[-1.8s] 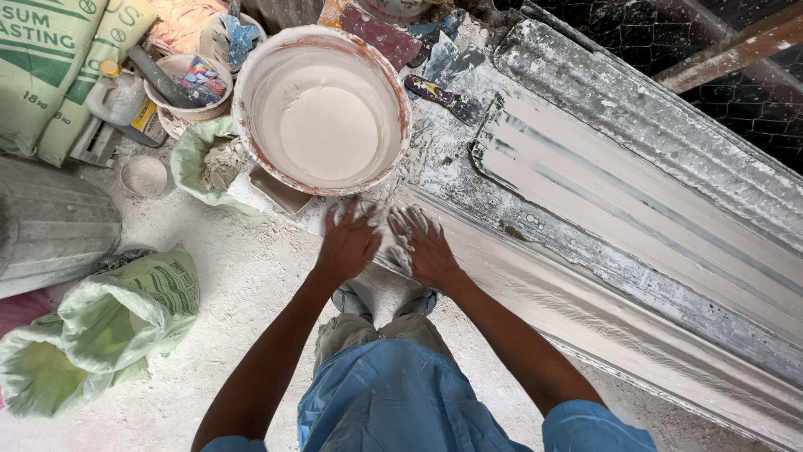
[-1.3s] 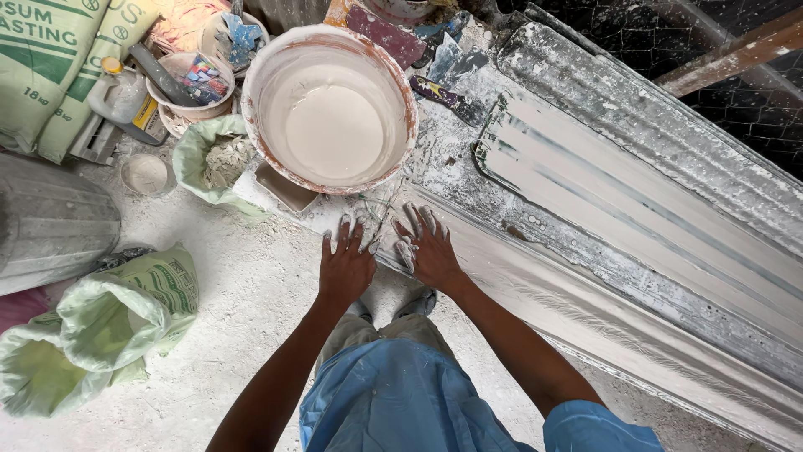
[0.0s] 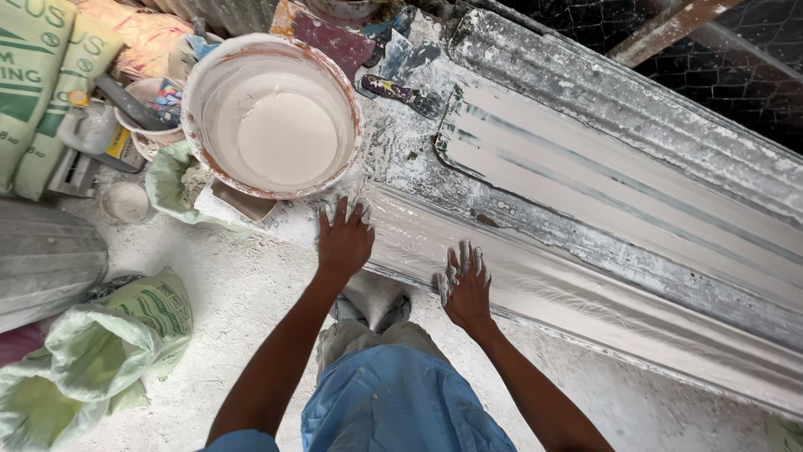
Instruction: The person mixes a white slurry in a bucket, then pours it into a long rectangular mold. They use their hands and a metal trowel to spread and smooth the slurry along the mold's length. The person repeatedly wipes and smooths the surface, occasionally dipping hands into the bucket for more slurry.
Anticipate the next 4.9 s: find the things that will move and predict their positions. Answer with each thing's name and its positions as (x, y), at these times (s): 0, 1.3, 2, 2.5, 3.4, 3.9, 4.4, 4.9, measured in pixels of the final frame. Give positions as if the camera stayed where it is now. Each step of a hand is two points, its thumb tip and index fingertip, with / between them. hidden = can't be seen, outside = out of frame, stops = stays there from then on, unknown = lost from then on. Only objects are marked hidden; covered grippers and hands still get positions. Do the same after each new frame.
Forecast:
orange plaster-coated bucket: (272, 117) (272, 117) (272, 117) (272, 117) (272, 117) (267, 125) (254, 133) (266, 136)
small rectangular plastic container: (243, 203) (237, 198) (238, 57) (302, 49) hidden hidden hidden hidden
left hand: (372, 229)/(362, 222) (263, 222)/(252, 227) (241, 84)/(240, 77) (303, 61)/(304, 51) (297, 76)/(302, 72) (223, 139)/(215, 137) (215, 132)/(215, 119) (224, 133)/(219, 116)
right hand: (440, 276)/(452, 248) (293, 134)/(308, 130) (289, 185)/(306, 185) (290, 196)/(298, 193) (295, 174)/(315, 176) (318, 190)/(324, 191) (286, 206)/(293, 200) (302, 152)/(300, 152)

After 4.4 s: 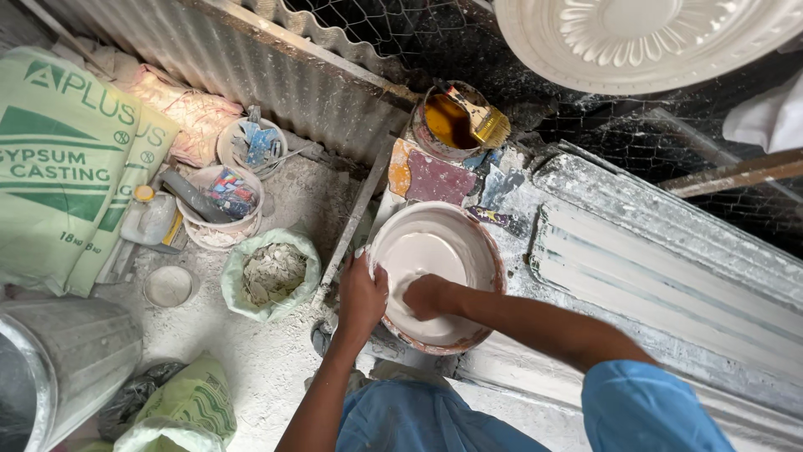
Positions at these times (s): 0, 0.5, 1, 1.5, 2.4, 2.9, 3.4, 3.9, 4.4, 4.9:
right hand: (408, 312)/(409, 302) (426, 263)/(418, 259) (408, 289)/(417, 289) (425, 275)/(428, 276) (428, 295)/(428, 295) (424, 290)/(423, 291) (416, 296)/(416, 297) (401, 295)/(403, 296) (389, 288)/(394, 289) (392, 282)/(399, 283)

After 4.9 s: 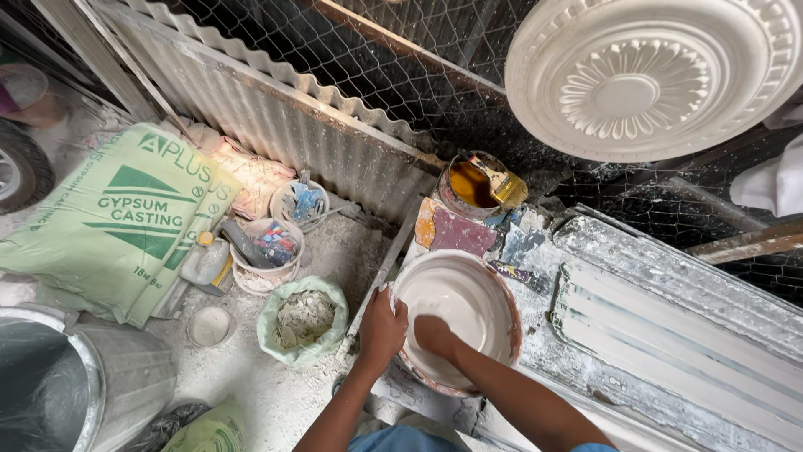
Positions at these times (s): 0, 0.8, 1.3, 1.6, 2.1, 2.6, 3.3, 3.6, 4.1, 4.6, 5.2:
orange plaster-coated bucket: (455, 323) (451, 328) (459, 327) (457, 325) (449, 314) (447, 316) (447, 305) (461, 321) (467, 331) stops
left hand: (400, 301)/(390, 290) (401, 308)/(394, 294) (406, 308)/(399, 294) (405, 306)/(398, 292) (398, 298)/(390, 284) (396, 303)/(376, 290) (399, 302)/(386, 303) (419, 327)/(410, 323) (435, 348)/(429, 344) (443, 357)/(440, 354) (445, 356)/(441, 353)
right hand: (416, 333)/(423, 336) (425, 367)/(433, 361) (466, 336)/(474, 330) (444, 357)/(442, 357) (464, 289)/(465, 301) (509, 295)/(509, 291) (503, 299)/(512, 311) (506, 304)/(515, 312) (506, 310)/(509, 315) stops

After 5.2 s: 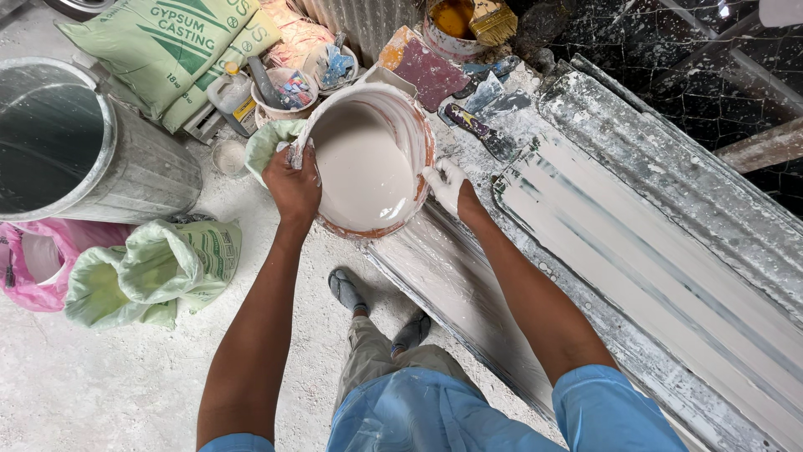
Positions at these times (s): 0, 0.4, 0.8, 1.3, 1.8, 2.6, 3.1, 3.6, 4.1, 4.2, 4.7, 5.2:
left hand: (309, 145)/(310, 144) (295, 132)/(292, 128) (297, 142)/(297, 140) (306, 145)/(308, 147) (305, 148)/(305, 146) (305, 152)/(303, 147) (305, 151)/(304, 144) (310, 151)/(309, 145) (311, 152)/(310, 148) (310, 152)/(309, 146) (313, 154)/(312, 150) (320, 156)/(320, 152)
right hand: (426, 170)/(433, 180) (420, 157)/(431, 170) (422, 157)/(427, 164) (425, 172)/(431, 180) (420, 172)/(428, 180) (417, 171)/(428, 179) (418, 170)/(427, 177) (421, 167)/(430, 175) (421, 168)/(430, 175) (421, 169)/(428, 176) (421, 171)/(427, 175) (428, 173)/(434, 178)

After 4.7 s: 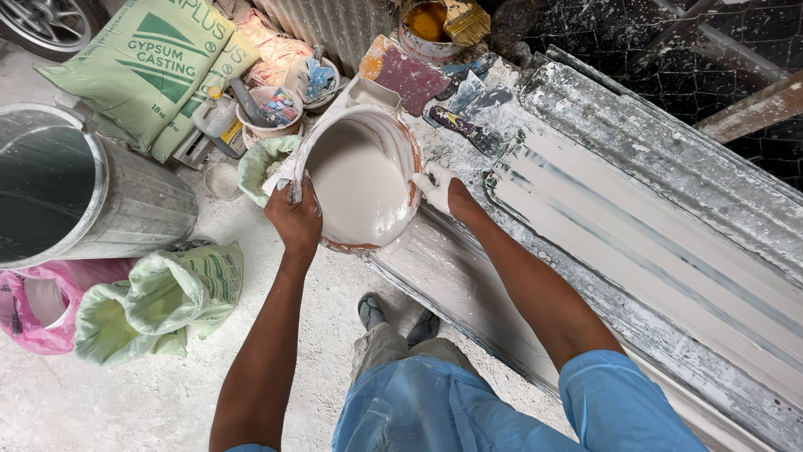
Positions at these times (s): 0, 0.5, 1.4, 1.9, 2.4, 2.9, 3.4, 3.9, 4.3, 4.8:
orange plaster-coated bucket: (358, 178) (364, 180) (392, 192) (405, 207) (430, 213) (470, 233) (533, 275) (600, 318) (663, 366) (752, 405)
left hand: (305, 179)/(303, 175) (313, 180)/(311, 176) (343, 193)/(343, 187) (359, 210)/(360, 205) (388, 218)/(388, 218) (438, 243)/(436, 240) (509, 292)/(506, 292) (586, 345)/(584, 346) (663, 401)/(662, 404) outside
right hand: (414, 176)/(420, 179) (421, 178)/(427, 181) (447, 193)/(451, 197) (459, 204)/(465, 210) (483, 210)/(485, 216) (521, 228)/(524, 236) (578, 267)/(577, 272) (634, 308)/(629, 312) (687, 343)/(677, 342) (762, 378)/(754, 378)

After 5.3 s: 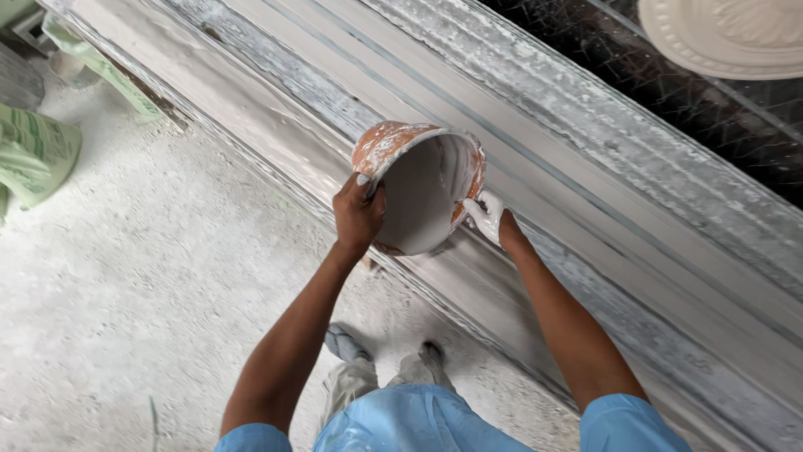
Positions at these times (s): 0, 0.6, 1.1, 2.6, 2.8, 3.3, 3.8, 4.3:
orange plaster-coated bucket: (418, 187) (506, 267) (578, 335) outside outside outside outside (666, 399)
left hand: (380, 180)/(379, 172) (483, 276)/(484, 271) (569, 353)/(571, 352) outside outside outside outside outside
right hand: (466, 200)/(465, 206) (543, 274)/(539, 275) (609, 342)/(601, 339) outside outside outside outside (685, 396)/(676, 390)

